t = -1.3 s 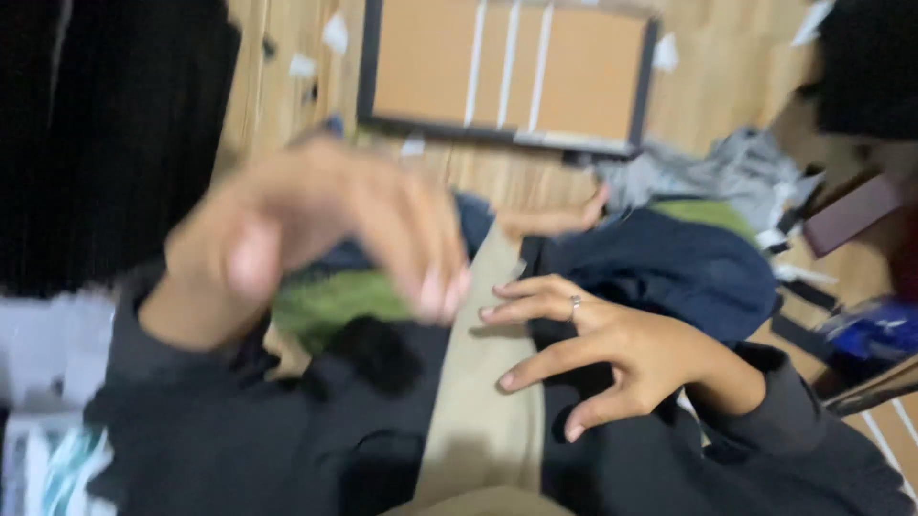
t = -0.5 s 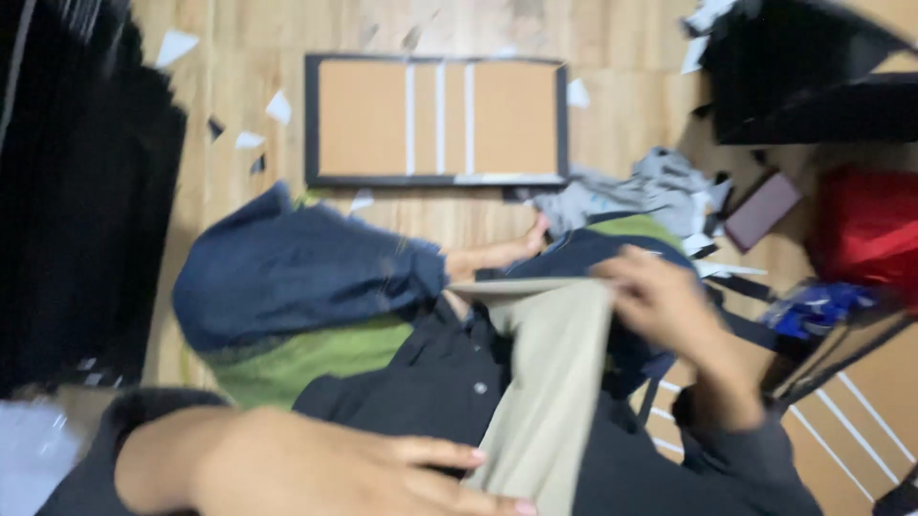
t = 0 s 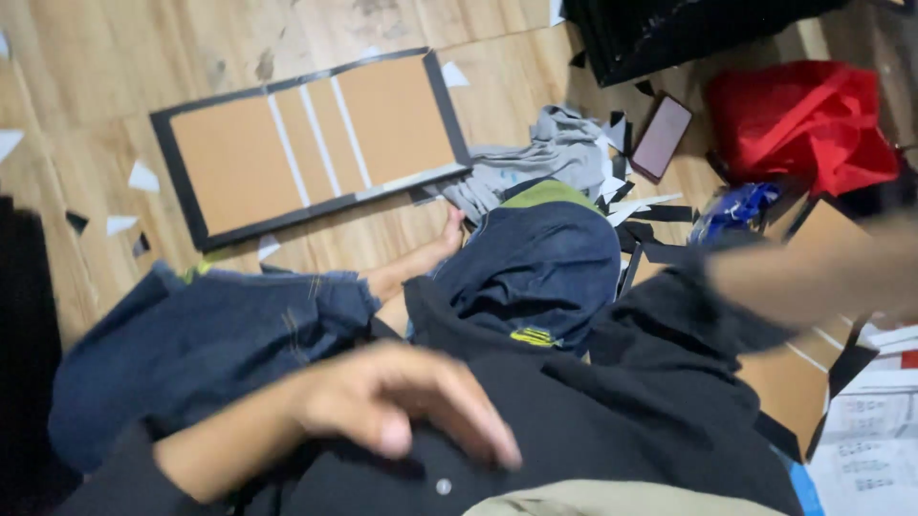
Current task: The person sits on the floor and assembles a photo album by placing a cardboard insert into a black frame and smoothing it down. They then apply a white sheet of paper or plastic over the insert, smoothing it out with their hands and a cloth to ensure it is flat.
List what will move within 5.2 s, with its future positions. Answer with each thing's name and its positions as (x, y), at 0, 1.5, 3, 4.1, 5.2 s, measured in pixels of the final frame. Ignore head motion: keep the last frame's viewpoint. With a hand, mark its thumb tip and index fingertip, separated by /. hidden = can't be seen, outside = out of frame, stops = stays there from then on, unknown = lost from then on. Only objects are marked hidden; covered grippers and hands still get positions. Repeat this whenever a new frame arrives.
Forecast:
black-edged cardboard album cover: (316, 148) (313, 140) (299, 150) (280, 158) (284, 173)
left hand: (400, 433)/(484, 422) (209, 171)/(168, 174) outside (202, 189)/(170, 191) (271, 178)/(265, 171)

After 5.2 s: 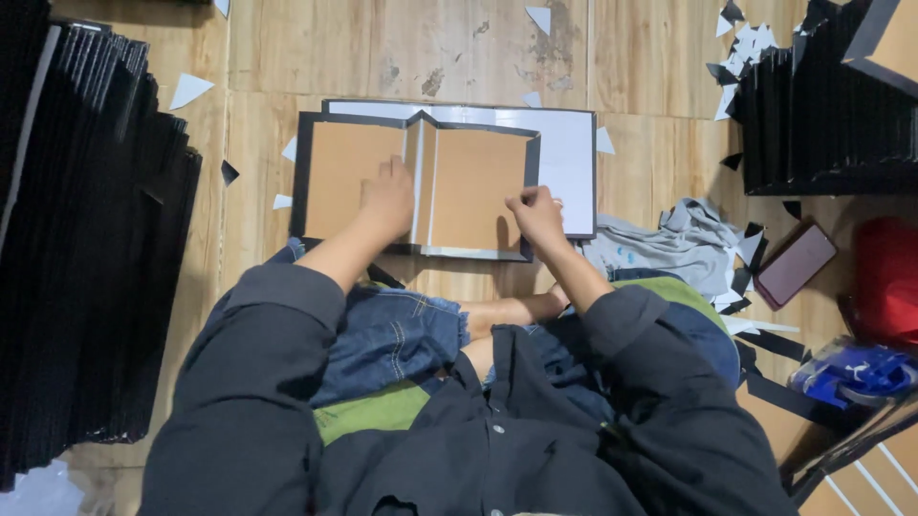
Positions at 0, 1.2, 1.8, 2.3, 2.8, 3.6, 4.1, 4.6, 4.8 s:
black-edged cardboard album cover with wide flap: (889, 43) hidden outside (840, 87) (451, 169) (451, 180) (455, 187) stops

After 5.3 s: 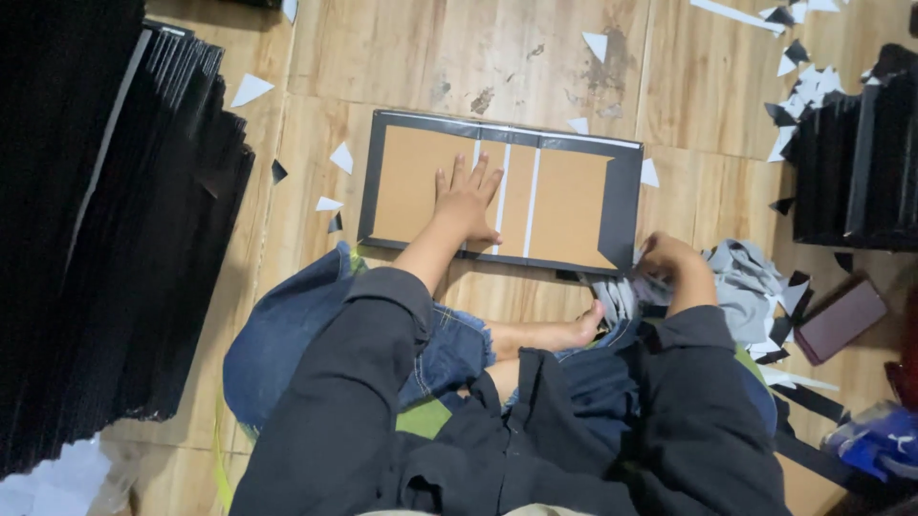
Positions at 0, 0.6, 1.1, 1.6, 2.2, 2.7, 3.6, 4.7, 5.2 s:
grey cloth: (724, 287) (724, 287) (724, 287) (724, 287) (724, 287) (724, 287) (709, 277) (748, 257) (702, 248)
right hand: (640, 271)/(641, 259) (625, 190)/(647, 172) (562, 201)/(590, 171) (562, 200)/(590, 171) (562, 198)/(590, 171) (561, 199)/(589, 171) (633, 263)/(643, 249) (837, 206)/(838, 212) (612, 209)/(615, 196)

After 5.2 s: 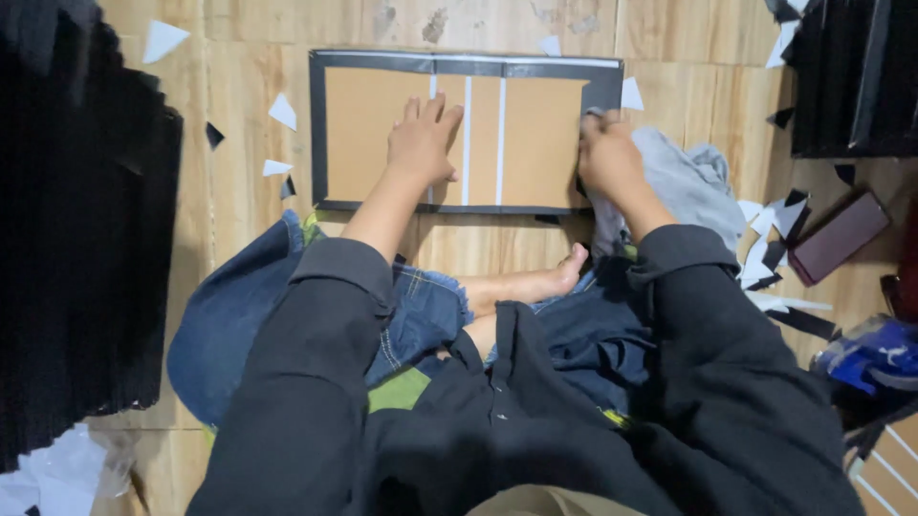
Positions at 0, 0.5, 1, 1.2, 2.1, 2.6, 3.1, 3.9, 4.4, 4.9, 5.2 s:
grey cloth: (674, 186) (670, 178) (655, 162) (655, 163) (644, 178) (609, 163) (588, 160) (563, 156) (564, 156) (552, 156) (549, 144)
left hand: (456, 179)/(458, 109) (451, 171)/(458, 104) (459, 167)/(432, 54) (461, 169)/(433, 58) (454, 172)/(429, 64) (447, 171)/(426, 62) (444, 170)/(427, 61) (422, 160)/(426, 58) (425, 123)/(424, 52) (426, 152)/(422, 55) (424, 156)/(415, 62)
right hand: (584, 143)/(587, 128) (604, 101)/(603, 74) (541, 109)/(544, 89) (543, 95)/(550, 68) (539, 92)/(546, 57) (513, 86)/(512, 61) (487, 99)/(487, 67) (470, 109)/(468, 67) (469, 90)/(471, 49) (445, 113)/(441, 75) (440, 97)/(424, 63)

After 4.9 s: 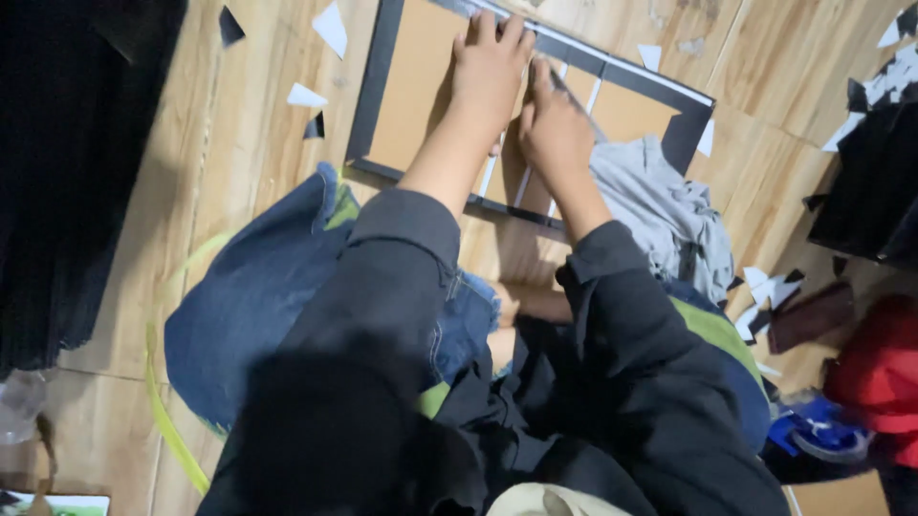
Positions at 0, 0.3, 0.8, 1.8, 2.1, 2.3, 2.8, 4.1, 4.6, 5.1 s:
grey cloth: (660, 208) (666, 200) (676, 181) (669, 195) (660, 191) (657, 186) (656, 192) (667, 194) (660, 187) (670, 229)
left hand: (490, 139)/(527, 28) (489, 144)/(520, 36) (495, 148)/(508, 46) (496, 148)/(523, 33) (485, 146)/(529, 30) (482, 144)/(530, 28) (511, 84)/(539, 47) (505, 163)/(540, 44) (490, 157)/(535, 53) (502, 164)/(540, 53)
right hand: (530, 104)/(539, 59) (532, 86)/(531, 41) (542, 66)/(557, 9) (535, 71)/(542, 14) (541, 84)/(548, 26) (552, 95)/(559, 32) (543, 73)/(549, 59) (602, 67)/(607, 60) (576, 73)/(575, 61) (536, 211)/(552, 200)

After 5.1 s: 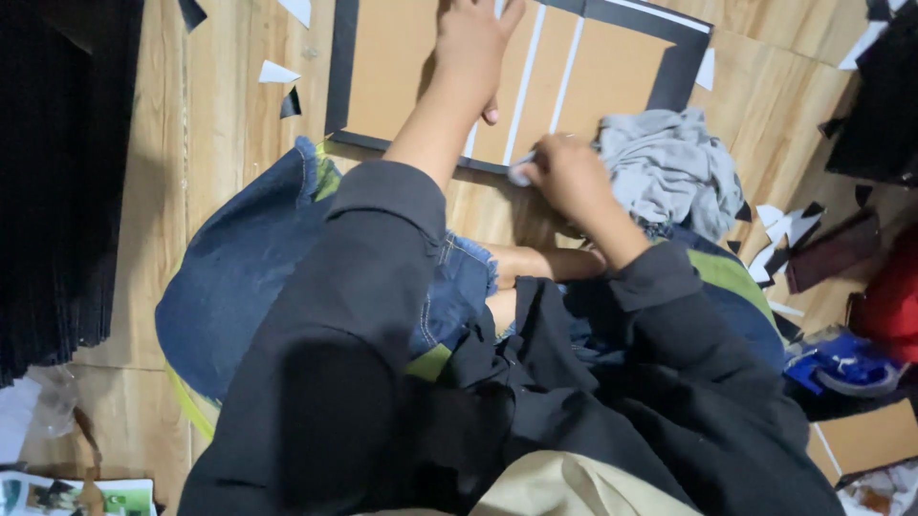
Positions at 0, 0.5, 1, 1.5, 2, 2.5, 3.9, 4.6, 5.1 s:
black-edged cardboard album cover with wide flap: (516, 72) (516, 72) (516, 72) (516, 72) (516, 72) (516, 72) (506, 94) (534, 114) (587, 15)
stack of white-lined album covers: (516, 69) (516, 69) (516, 69) (516, 69) (516, 69) (516, 69) (499, 88) (523, 103) outside
grey cloth: (667, 172) (661, 176) (677, 165) (686, 161) (695, 158) (690, 172) (715, 179) stops
left hand: (485, 123)/outside (472, 122)/(491, 46) (487, 121)/(473, 73) (486, 120)/(467, 95) (497, 115)/outside (494, 96)/(500, 5) outside outside outside
right hand: (526, 169)/(542, 156) (652, 103)/(647, 120) (601, 94)/(613, 62) unknown

